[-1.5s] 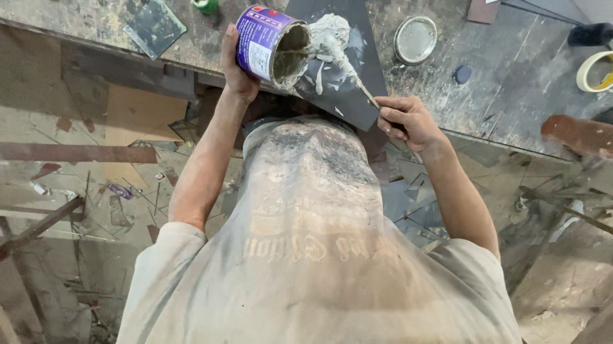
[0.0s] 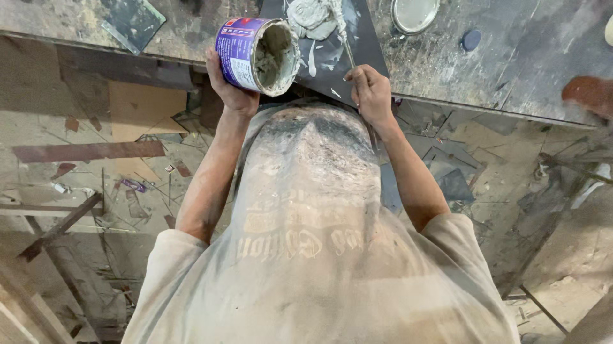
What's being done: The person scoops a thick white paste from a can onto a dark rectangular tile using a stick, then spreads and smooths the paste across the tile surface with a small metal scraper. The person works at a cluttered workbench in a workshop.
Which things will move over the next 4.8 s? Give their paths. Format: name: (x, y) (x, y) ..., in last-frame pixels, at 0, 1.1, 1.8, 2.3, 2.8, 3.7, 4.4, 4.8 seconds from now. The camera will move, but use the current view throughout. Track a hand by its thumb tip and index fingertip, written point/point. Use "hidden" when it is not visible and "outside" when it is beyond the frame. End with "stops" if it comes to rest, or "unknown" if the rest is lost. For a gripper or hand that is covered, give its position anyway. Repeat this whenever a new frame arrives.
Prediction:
purple paste can: (257, 55) (290, 59) (278, 55) (295, 80) (291, 66) (301, 64) (293, 63) (296, 63)
long thin paste-coated stick: (354, 72) (427, 77) (382, 100) (429, 71) (408, 81) (450, 88) (431, 91) (443, 93)
left hand: (208, 53)/(236, 34) (232, 34)/(278, 24) (231, 39)/(281, 29) (253, 40)/(303, 46) (255, 34)/(288, 40) (263, 29)/(296, 32) (251, 24)/(279, 30) (251, 21)/(274, 25)
right hand: (357, 65)/(350, 80) (371, 70)/(349, 50) (352, 88)/(335, 62) (374, 94)/(340, 77) (363, 66)/(330, 43) (402, 102)/(379, 73) (384, 93)/(366, 59) (382, 98)/(374, 91)

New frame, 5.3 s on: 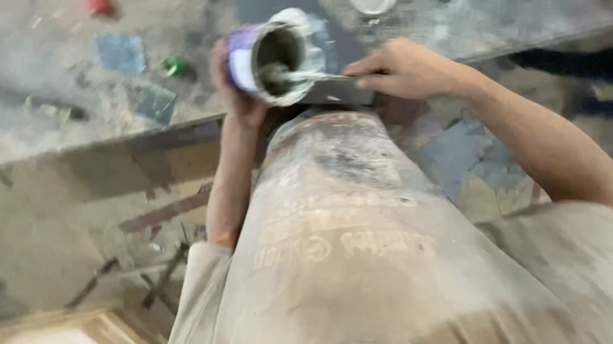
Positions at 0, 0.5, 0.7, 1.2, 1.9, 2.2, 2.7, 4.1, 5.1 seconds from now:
purple paste can: (269, 63) (254, 76) (227, 97) (237, 128) (243, 102) (243, 93) (255, 79) (295, 40) (276, 57)
long thin paste-coated stick: (374, 77) (362, 73) (364, 51) (359, 67) (351, 68) (361, 80) (386, 102) (421, 114) (390, 119)
left hand: (212, 50)/(246, 35) (211, 69)/(245, 47) (194, 103)/(221, 73) (207, 135)/(226, 109) (209, 94)/(245, 68) (208, 94)/(229, 73) (214, 73)/(244, 53) (248, 16)/(296, 11) (227, 40)/(268, 25)
right hand: (355, 87)/(342, 73) (354, 78)/(344, 64) (363, 57)/(356, 48) (360, 63)/(361, 76) (345, 66)/(355, 71) (358, 84)/(359, 85) (385, 107)/(363, 89) (419, 114)/(405, 96) (383, 126)/(376, 109)

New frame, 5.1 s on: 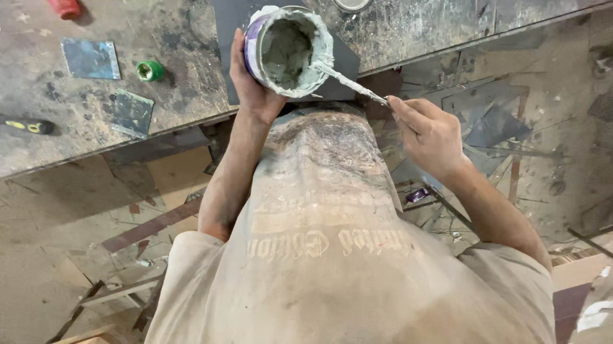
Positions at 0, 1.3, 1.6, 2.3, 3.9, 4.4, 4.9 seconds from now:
purple paste can: (287, 53) (450, 22) stops
long thin paste-coated stick: (402, 109) (454, 57) (465, 68) (453, 54) hidden hidden hidden
round metal can lid: (351, 2) (351, 2) (351, 2) hidden (470, 31) (448, 42) (459, 31)
left hand: (234, 37)/(275, 21) outside/(398, 5) (317, 69)/(324, 64) (232, 109)/(232, 100) (452, 56)/(468, 11) (426, 66)/(448, 31) (434, 64)/(451, 17)
right hand: (395, 116)/(388, 100) (482, 34)/(467, 26) (468, 58)/(474, 45) (454, 64)/(464, 51) unknown

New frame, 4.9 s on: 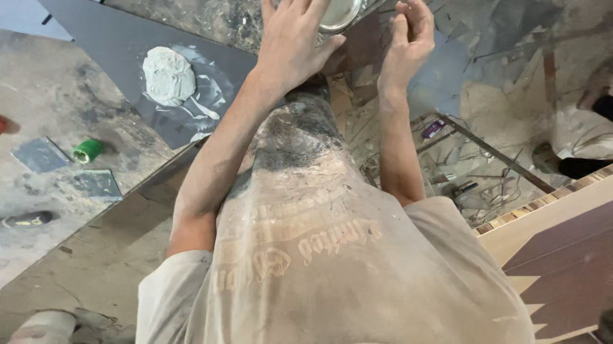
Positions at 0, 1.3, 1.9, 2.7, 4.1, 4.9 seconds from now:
round metal can lid: (337, 10) outside stops
small green bottle: (87, 151) (111, 123) (143, 127) (195, 107) (169, 131) (186, 125)
left hand: (334, 45)/outside (125, 114)/(99, 114) (178, 123)/(143, 110) (209, 102)/(187, 89) (187, 124)/(155, 120) (207, 130)/(188, 105)
right hand: (401, 16)/outside (182, 127)/(165, 114) (175, 144)/(151, 135) (228, 137)/(206, 111) (196, 49)/(190, 42) (226, 117)/(195, 117)

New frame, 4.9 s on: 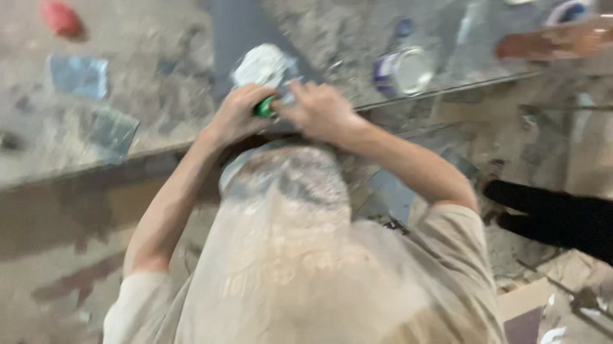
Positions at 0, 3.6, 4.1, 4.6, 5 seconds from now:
small green bottle: (265, 107) hidden (179, 70) (234, 77) (251, 95)
left hand: (271, 121)/(275, 94) (205, 102)/(201, 107) (194, 76)/(168, 60) (239, 88)/(231, 64) (252, 107)/(250, 79)
right hand: (299, 116)/(277, 105) (329, 48)/(335, 50) (238, 74)/(224, 67) (237, 91)/(236, 84) (260, 108)/(261, 105)

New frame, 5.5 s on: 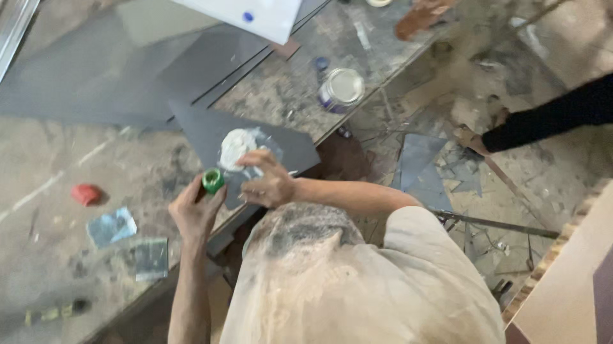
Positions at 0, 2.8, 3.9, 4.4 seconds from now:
small green bottle: (213, 181) hidden (91, 276) (91, 276)
bluish flat metal scraper: (112, 227) (194, 201) (252, 194) (255, 189)
left hand: (224, 186)/(210, 171) (179, 202)/(169, 195) (217, 208)/(231, 198) (230, 207)/(226, 197)
right hand: (239, 196)/(240, 184) (220, 206)/(225, 190) (259, 196)/(249, 194) (264, 193)/(259, 182)

